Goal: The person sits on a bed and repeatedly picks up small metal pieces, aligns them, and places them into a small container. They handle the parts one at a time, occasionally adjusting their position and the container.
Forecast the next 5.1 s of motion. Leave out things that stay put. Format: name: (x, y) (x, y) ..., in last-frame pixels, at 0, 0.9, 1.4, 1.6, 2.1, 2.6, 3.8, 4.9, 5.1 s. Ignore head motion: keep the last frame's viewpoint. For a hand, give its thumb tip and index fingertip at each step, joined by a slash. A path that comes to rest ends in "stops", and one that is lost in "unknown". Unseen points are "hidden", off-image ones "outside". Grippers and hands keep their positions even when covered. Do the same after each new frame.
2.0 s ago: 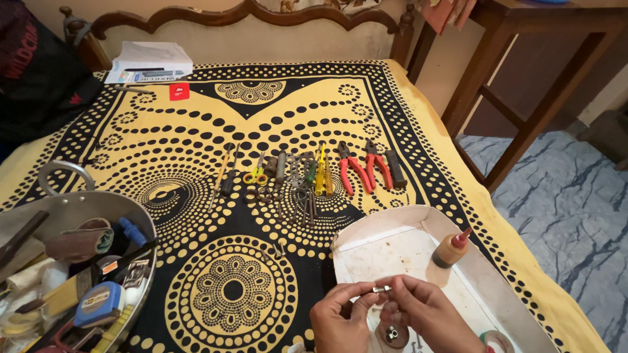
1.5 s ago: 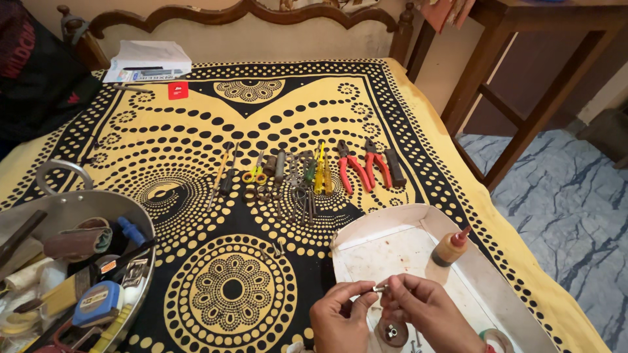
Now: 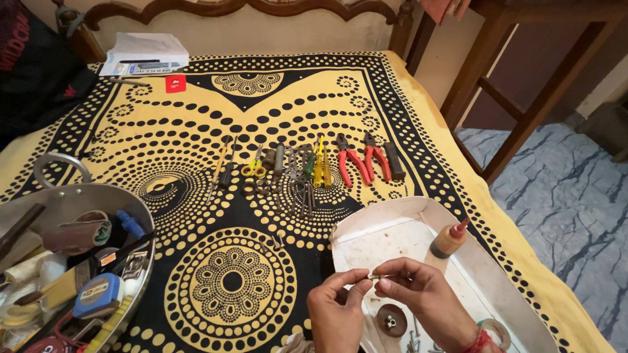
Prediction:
right hand: (385, 282)/(377, 274) (386, 278)/(376, 270) (388, 277)/(376, 270) (396, 267)/(376, 268) (395, 267)/(376, 268) (397, 263)/(377, 264) (400, 260)/(380, 276) (394, 266)/(376, 271) (401, 265)/(385, 272)

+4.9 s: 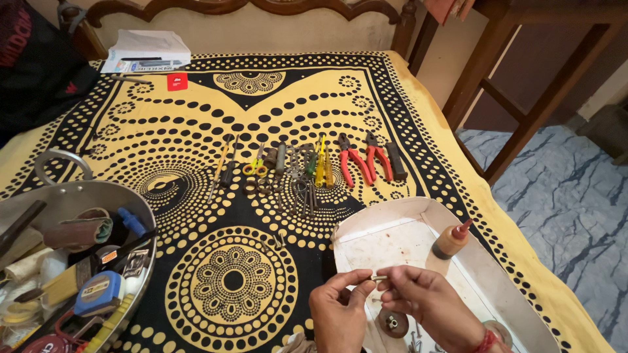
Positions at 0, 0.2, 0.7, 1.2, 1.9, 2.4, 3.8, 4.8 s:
small silver bolt: (378, 277) (375, 274) (366, 268) (358, 258) (257, 241) hidden hidden hidden
second small silver bolt: hidden hidden hidden hidden hidden hidden (396, 284) (379, 289)
left hand: (371, 284)/(369, 273) (369, 280)/(367, 270) (361, 276)/(357, 264) (354, 267)/(349, 256) (243, 282)/(245, 272) (250, 269)/(248, 264) (384, 297)/(376, 283) (379, 294)/(376, 282)
right hand: (398, 271)/(380, 276) (405, 270)/(388, 276) (385, 316)/(387, 312) (370, 261)/(363, 257) (258, 241)/(261, 236) (266, 249)/(267, 243) (408, 284)/(398, 279) (386, 285)/(381, 294)

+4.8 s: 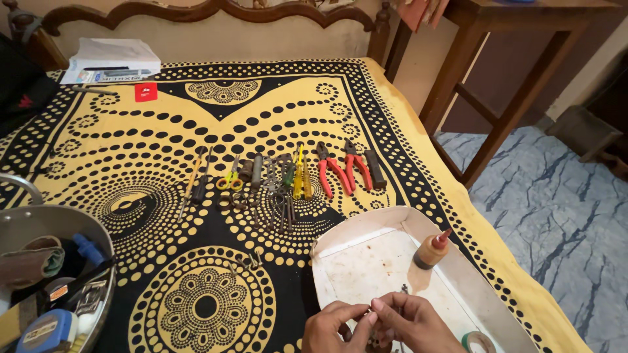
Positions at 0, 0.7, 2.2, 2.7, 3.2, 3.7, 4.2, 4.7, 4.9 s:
left hand: (371, 318)/(367, 303) (368, 316)/(365, 302) (364, 318)/(362, 303) (361, 322)/(359, 307) stops
right hand: (378, 305)/(373, 315) (379, 311)/(371, 306) (376, 308)/(372, 324) (375, 308)/(369, 321) (377, 306)/(367, 314) (379, 309)/(371, 306) (381, 312)/(370, 303) (375, 321)/(368, 306) (382, 305)/(372, 315)

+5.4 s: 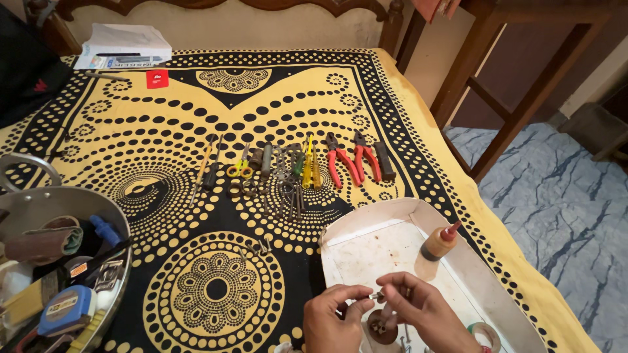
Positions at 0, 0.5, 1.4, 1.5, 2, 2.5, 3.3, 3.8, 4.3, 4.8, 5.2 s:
right hand: (389, 292)/(379, 287) (388, 299)/(380, 287) (384, 298)/(377, 299) (385, 305)/(379, 293) (384, 303)/(377, 294) (385, 301)/(378, 295) (389, 299)/(379, 281) (383, 308)/(376, 295) (387, 299)/(380, 304) (386, 294)/(379, 307) (391, 294)/(376, 292)

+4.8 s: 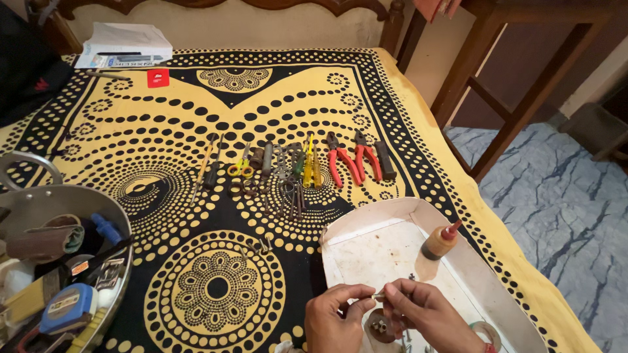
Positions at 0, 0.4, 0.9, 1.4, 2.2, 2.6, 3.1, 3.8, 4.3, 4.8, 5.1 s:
second small silver bolt: (378, 296) (378, 296) (376, 295) (377, 296) (375, 295) (373, 294) (374, 295) (372, 294) (369, 291) (358, 284) (354, 278)
left hand: (369, 302)/(371, 287) (368, 302)/(368, 285) (368, 300)/(367, 284) (367, 300)/(367, 285) (367, 299)/(365, 284) (364, 302)/(363, 284) (364, 302)/(363, 285) (363, 301)/(362, 284) (359, 299)/(357, 283) (350, 293)/(345, 282) (348, 282)/(343, 270)
right hand: (388, 290)/(380, 303) (392, 290)/(377, 288) (386, 304)/(378, 295) (391, 292)/(380, 303) (390, 299)/(378, 294) (385, 304)/(382, 291) (387, 291)/(378, 299) (387, 301)/(377, 292) (386, 304)/(382, 290) (376, 321)/(374, 301) (364, 284)/(357, 274)

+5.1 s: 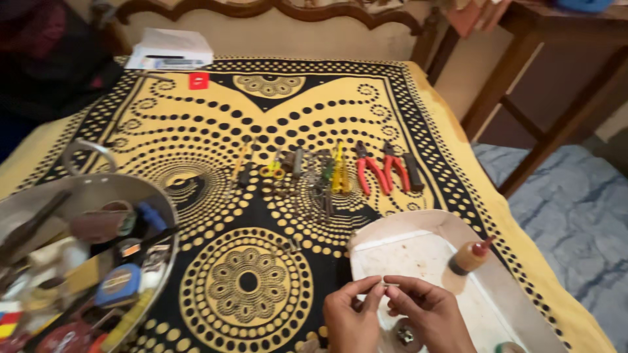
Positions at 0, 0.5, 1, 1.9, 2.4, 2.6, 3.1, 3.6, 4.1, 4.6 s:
second small silver bolt: (385, 284) (281, 244) hidden hidden hidden hidden hidden hidden hidden hidden
silver bolt with nut: hidden hidden hidden outside outside (433, 329) (415, 311) (407, 315) stops
left hand: (380, 288)/(375, 276) (267, 282)/(273, 277) (256, 283)/(265, 280) (407, 330)/(402, 319) (412, 330)/(405, 325) (420, 332)/(410, 317) (410, 315)/(410, 303) (408, 323)/(406, 307) (407, 321)/(406, 308) (400, 318)/(399, 308)
right hand: (394, 292)/(386, 282) (287, 245)/(289, 233) (262, 259)/(267, 254) outside outside (442, 321)/(434, 327) (429, 308)/(419, 312) (416, 313)/(412, 327) (416, 313)/(409, 325) (416, 310)/(408, 319)

